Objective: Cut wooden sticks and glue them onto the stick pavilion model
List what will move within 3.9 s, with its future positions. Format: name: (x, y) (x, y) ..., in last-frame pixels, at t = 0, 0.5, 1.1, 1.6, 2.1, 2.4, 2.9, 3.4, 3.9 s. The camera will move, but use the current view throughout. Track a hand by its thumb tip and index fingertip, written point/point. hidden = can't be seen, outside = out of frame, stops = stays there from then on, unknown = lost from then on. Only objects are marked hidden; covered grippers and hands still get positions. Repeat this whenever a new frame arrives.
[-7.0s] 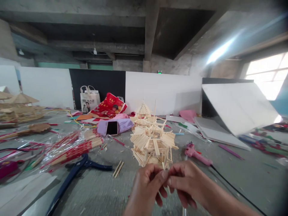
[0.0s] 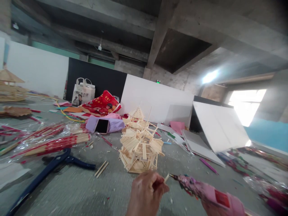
pink hot glue gun: hidden (191, 162) (178, 156) stops
short wooden stick: (165, 179) (163, 176) (148, 176) (148, 175) (149, 150) (146, 150) stops
left hand: (163, 185)/(165, 187) (167, 182)/(164, 184) (150, 172)/(147, 178) (147, 170)/(147, 174) (133, 180)/(133, 179) (129, 189)/(130, 187) (128, 194)/(130, 193) (127, 196)/(131, 193) (128, 197)/(130, 195)

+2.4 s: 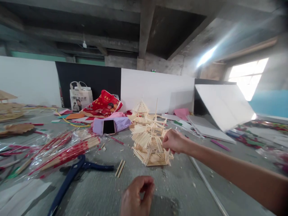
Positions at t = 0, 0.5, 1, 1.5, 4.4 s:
left hand: (154, 184)/(155, 182) (154, 189)/(156, 187) (154, 191)/(156, 188) (154, 192)/(157, 190) unknown

